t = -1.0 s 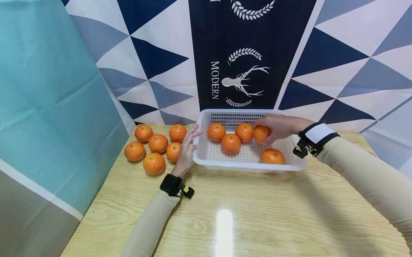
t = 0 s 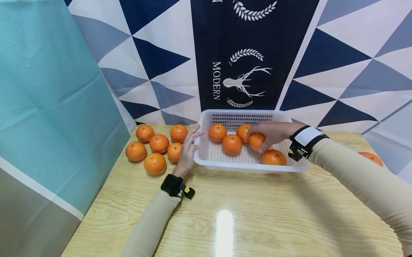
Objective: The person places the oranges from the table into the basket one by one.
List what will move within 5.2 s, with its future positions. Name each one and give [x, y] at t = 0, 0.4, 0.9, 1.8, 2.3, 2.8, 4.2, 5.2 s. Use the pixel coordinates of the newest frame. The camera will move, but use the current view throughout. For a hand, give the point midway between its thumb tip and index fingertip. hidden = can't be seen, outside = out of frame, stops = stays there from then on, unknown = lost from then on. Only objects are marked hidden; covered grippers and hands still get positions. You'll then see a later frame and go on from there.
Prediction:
right hand: [259, 146] [259, 147] [257, 148] [258, 150] [259, 149] [262, 143] [327, 136] [364, 157]

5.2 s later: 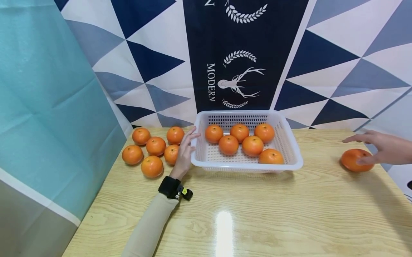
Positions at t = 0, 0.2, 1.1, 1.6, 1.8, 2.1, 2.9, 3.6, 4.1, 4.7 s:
orange: [357, 161] [357, 161] [355, 160] [354, 159] [354, 160] [354, 160] [363, 140] [329, 129] [299, 126] [272, 130]
right hand: [356, 154] [357, 155] [354, 164] [354, 163] [354, 163] [354, 163] [362, 145] [329, 134] [302, 130] [276, 135]

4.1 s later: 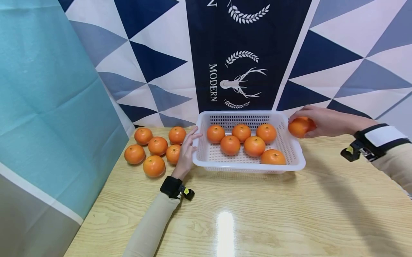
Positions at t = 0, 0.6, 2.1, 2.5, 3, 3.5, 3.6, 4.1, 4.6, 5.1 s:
orange: [301, 127] [274, 131] [248, 152] [246, 155] stops
right hand: [304, 131] [278, 135] [253, 156] [252, 159] [250, 158] [249, 160] [250, 160] [251, 153] [259, 147] [284, 143]

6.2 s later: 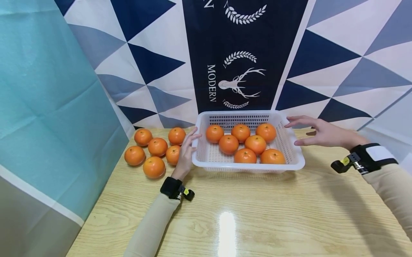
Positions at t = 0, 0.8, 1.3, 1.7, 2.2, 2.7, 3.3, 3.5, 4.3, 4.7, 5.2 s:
left hand: [204, 142] [204, 142] [204, 142] [204, 142] [205, 142] [204, 142] [201, 136] [196, 132] [184, 142] [187, 151] [189, 154]

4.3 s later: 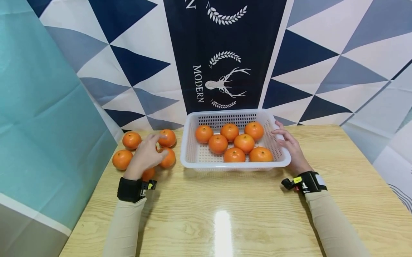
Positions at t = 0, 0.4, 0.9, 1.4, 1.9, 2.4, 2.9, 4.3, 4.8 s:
orange: [166, 158] [166, 158] [165, 157] [164, 146] [177, 136] [197, 137] [204, 141] [204, 153] [204, 155]
left hand: [172, 144] [177, 152] [178, 156] [175, 143] [188, 133] [208, 135] [217, 139] [217, 154] [216, 156]

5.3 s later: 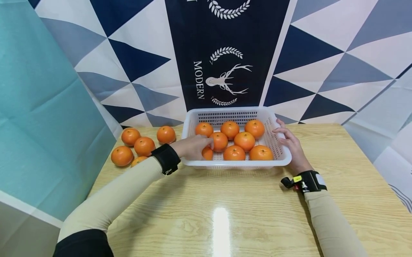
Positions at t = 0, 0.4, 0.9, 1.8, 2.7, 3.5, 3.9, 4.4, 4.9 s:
left hand: [216, 155] [217, 155] [218, 155] [213, 135] [183, 121] [179, 128] [179, 132] stops

